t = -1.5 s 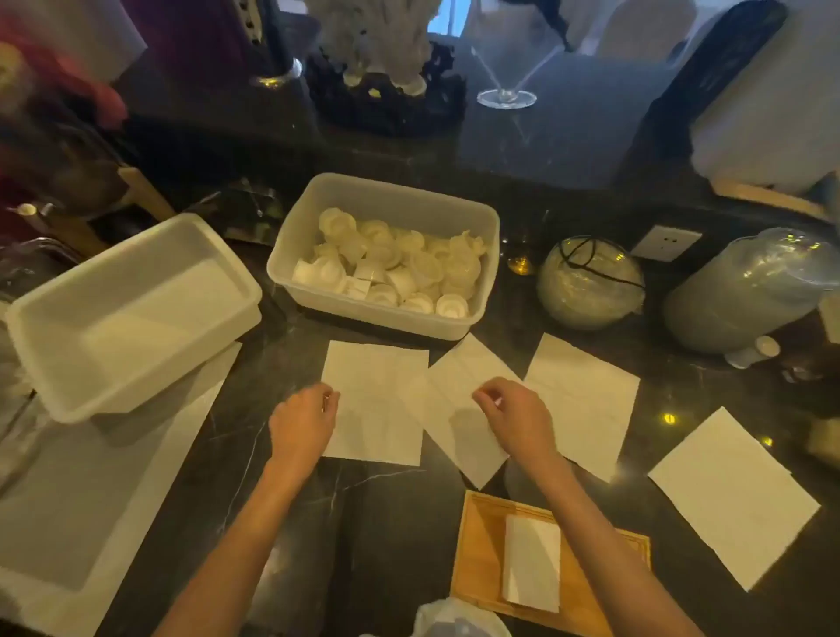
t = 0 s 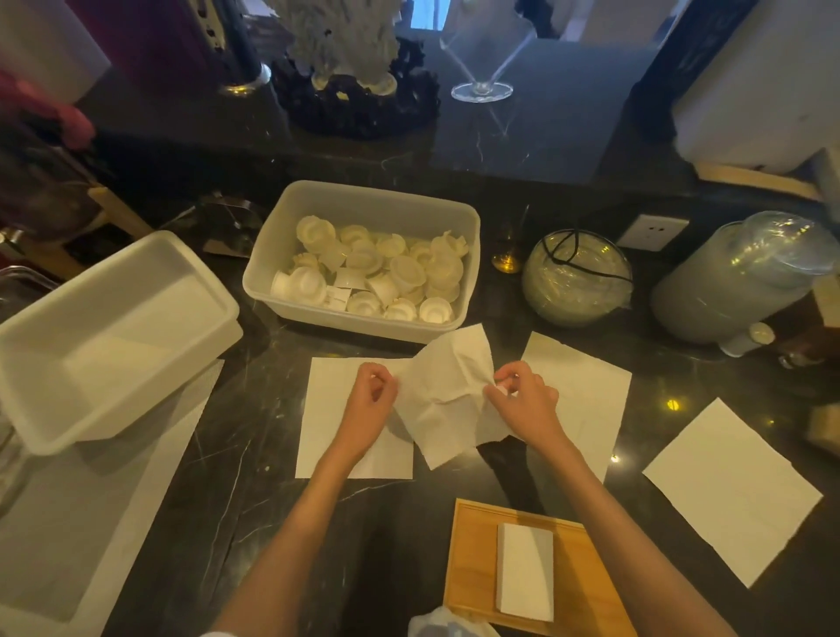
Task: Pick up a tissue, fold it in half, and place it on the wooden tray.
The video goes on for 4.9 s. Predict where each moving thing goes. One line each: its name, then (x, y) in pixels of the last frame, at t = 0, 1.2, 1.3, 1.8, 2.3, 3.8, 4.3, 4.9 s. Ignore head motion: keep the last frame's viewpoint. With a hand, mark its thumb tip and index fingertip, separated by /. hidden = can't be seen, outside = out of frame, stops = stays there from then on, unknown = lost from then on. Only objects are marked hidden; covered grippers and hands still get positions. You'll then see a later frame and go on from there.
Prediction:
white paper tissue: (448, 394) (584, 520) (588, 536) (616, 559) (587, 549) (609, 549) (593, 542) (594, 518)
left hand: (395, 378)/(392, 378) (488, 481)/(512, 492) (486, 480)/(515, 508) (536, 493)/(544, 455) (552, 491)/(561, 488) (564, 498)/(568, 474) (558, 512)/(553, 466) (552, 496)/(551, 468)
right hand: (488, 381)/(497, 377) (674, 510)/(666, 508) (686, 509)/(673, 515) (643, 495)/(651, 484) (655, 485)/(607, 475) (647, 468)/(643, 472) (622, 507)/(618, 489) (627, 502)/(629, 472)

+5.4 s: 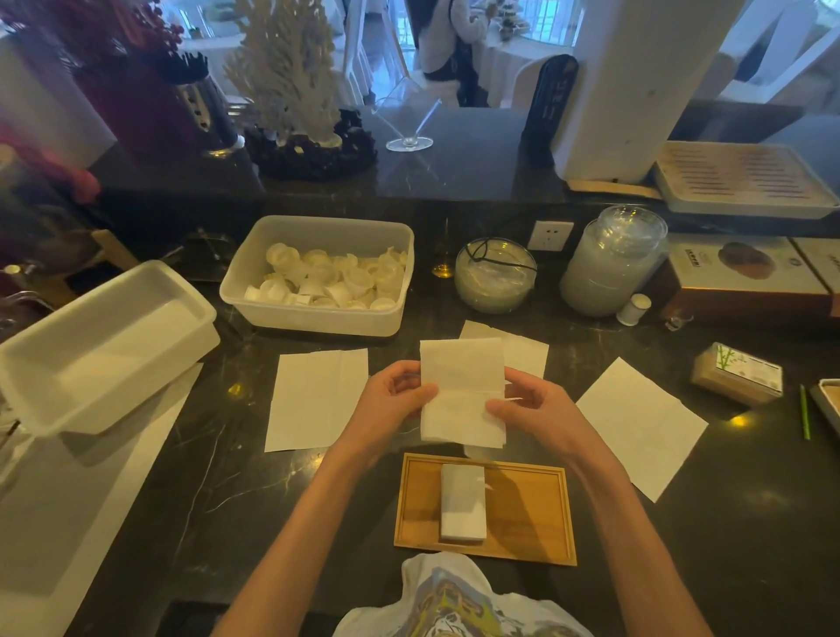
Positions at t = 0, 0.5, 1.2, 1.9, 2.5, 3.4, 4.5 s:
white paper tissue: (462, 393) (462, 392) (477, 451) (478, 467) (478, 476) (463, 499) (479, 496)
left hand: (437, 383)/(433, 366) (435, 388)/(431, 366) (448, 426)/(457, 422) (450, 455)/(456, 425) (468, 467)/(466, 458) (451, 493)/(445, 496) (429, 464)/(436, 482)
right hand: (487, 395)/(491, 367) (489, 399)/(499, 370) (510, 426)/(504, 416) (509, 446)/(502, 429) (502, 457)/(501, 431) (480, 500)/(486, 482) (494, 480)/(504, 462)

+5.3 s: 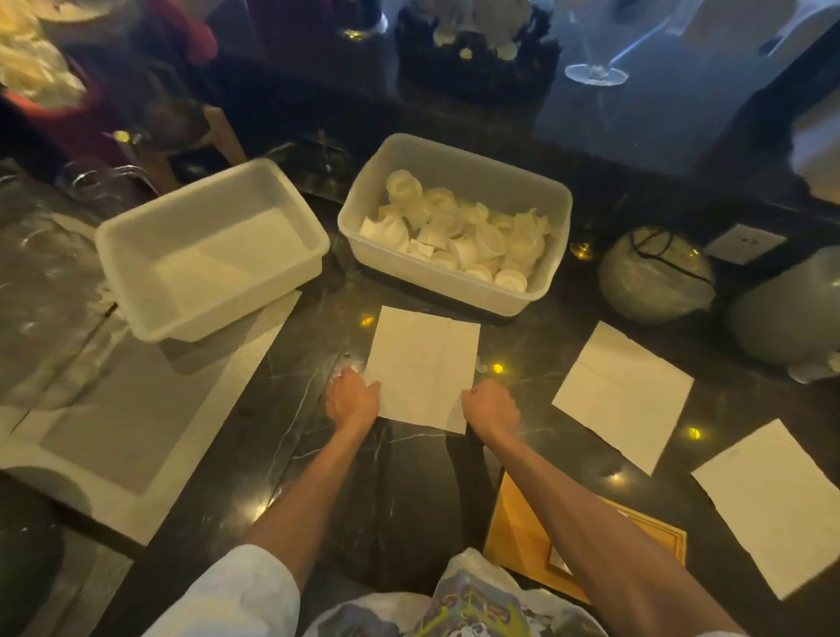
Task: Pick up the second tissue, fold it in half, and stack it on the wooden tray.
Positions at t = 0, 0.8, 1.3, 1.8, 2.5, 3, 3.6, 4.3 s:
white paper tissue: (423, 369) (575, 429) (675, 549) (705, 544) (731, 555) (684, 533) (679, 517) (649, 495)
left hand: (375, 381)/(354, 381) (557, 385)/(571, 389) (604, 466)/(590, 404) (632, 452)/(642, 457) (708, 521)/(691, 493) (662, 468)/(653, 454) (647, 448)/(635, 434) (628, 431)/(612, 419)
right hand: (470, 389)/(474, 401) (608, 458)/(602, 432) (729, 508)/(744, 499) (770, 508)/(779, 503) (699, 481)/(694, 468) (732, 481)/(718, 482) (730, 502)/(709, 487) (671, 511)/(666, 489)

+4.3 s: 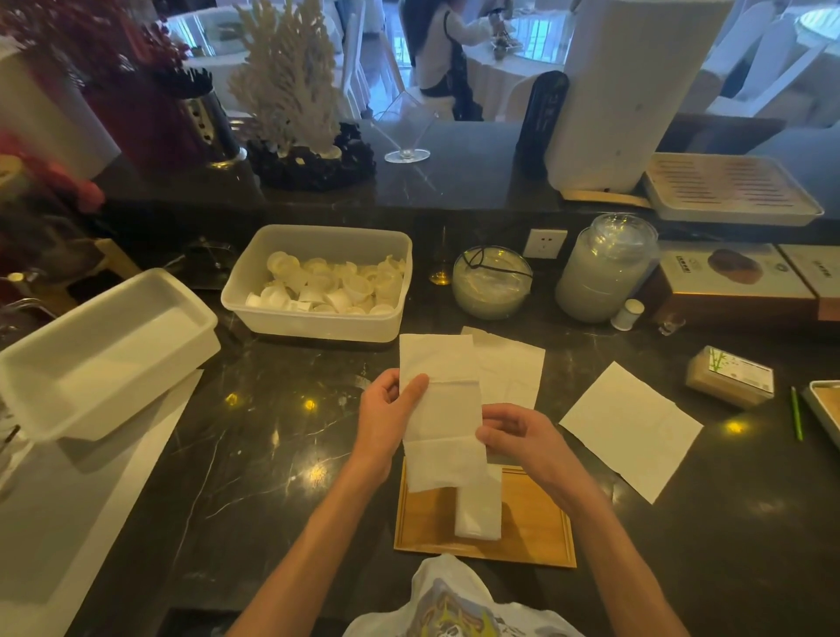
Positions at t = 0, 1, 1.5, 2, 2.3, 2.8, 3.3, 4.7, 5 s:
white paper tissue: (442, 411) (463, 414) (467, 429) (468, 417) (469, 417) (474, 415) (482, 427) (480, 440) (489, 445)
left hand: (425, 373)/(417, 370) (428, 378)/(434, 363) (414, 385)/(435, 387) (438, 401)/(443, 387) (438, 399)/(445, 390) (445, 406)/(447, 387) (442, 395)/(457, 399) (467, 446)/(465, 439) (482, 465)/(474, 443)
right hand: (476, 425)/(470, 410) (489, 384)/(488, 373) (493, 377)/(485, 375) (489, 370)/(498, 346) (481, 400)/(483, 386) (490, 402)/(487, 388) (496, 407)/(488, 401) (495, 453)/(502, 422) (508, 455)/(519, 423)

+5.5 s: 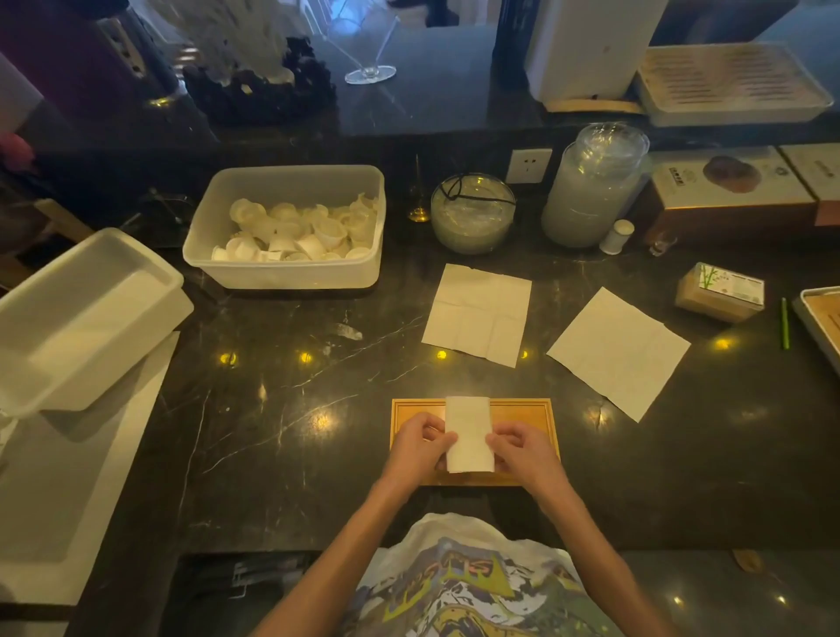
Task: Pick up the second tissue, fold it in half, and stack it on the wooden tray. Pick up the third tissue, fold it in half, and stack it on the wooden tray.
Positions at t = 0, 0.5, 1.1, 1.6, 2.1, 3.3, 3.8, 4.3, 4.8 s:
white paper tissue: (469, 433) (470, 433) (469, 433) (470, 433) (469, 435) (467, 453) stops
white paper tissue: (478, 314) (478, 314) (478, 314) (478, 314) (478, 314) (475, 248) (478, 337) (495, 402) (506, 396)
left hand: (452, 430)/(446, 428) (452, 430)/(447, 428) (450, 428)/(445, 425) (470, 444)/(465, 408) (461, 444)/(459, 419) (442, 335)/(441, 332) (436, 349)/(442, 359) (418, 379)/(425, 379) (412, 380)/(429, 362)
right hand: (489, 435)/(489, 429) (491, 432)/(492, 425) (492, 433)/(495, 421) (488, 406)/(467, 409) (498, 408)/(472, 413) (513, 315)/(515, 312) (531, 389)/(517, 350) (533, 375)/(524, 352) (544, 369)/(570, 313)

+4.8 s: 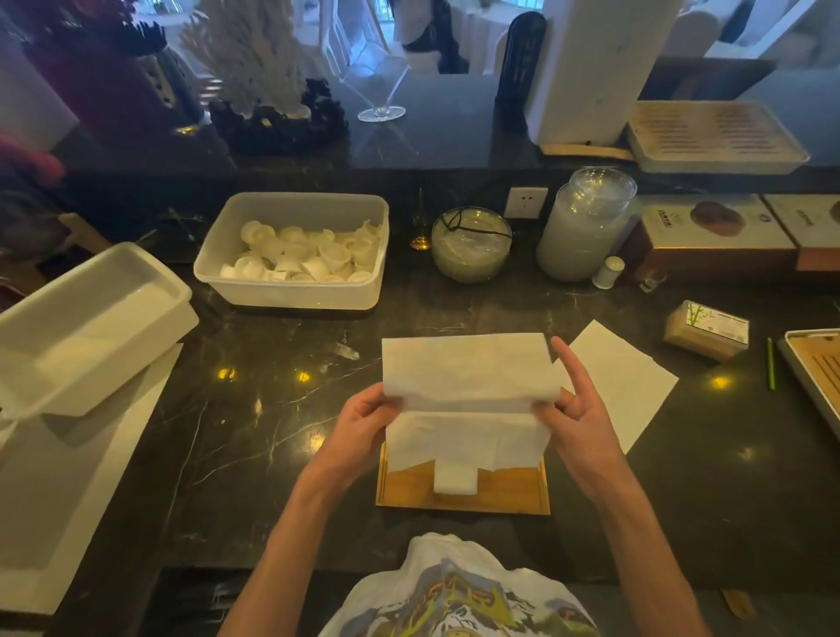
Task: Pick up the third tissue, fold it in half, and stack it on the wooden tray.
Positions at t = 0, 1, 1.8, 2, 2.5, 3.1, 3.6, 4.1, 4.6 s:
white paper tissue: (467, 402) (461, 416) (443, 415) (447, 408) (445, 397) (450, 378) (462, 386) (454, 389) (450, 383)
left hand: (403, 399)/(419, 382) (399, 397)/(381, 362) (423, 383)/(429, 380) (424, 381)/(432, 379) (425, 368)/(434, 364) (420, 364)/(430, 346) (423, 352)/(441, 354) (428, 372)/(430, 352) (425, 371)/(423, 353)
right hand: (528, 394)/(553, 341) (516, 384)/(506, 369) (477, 387)/(472, 382) (482, 386)/(478, 379) (480, 381)/(477, 370) (484, 366)/(482, 350) (496, 346)/(488, 337) (480, 365)/(476, 353) (478, 383)/(475, 363)

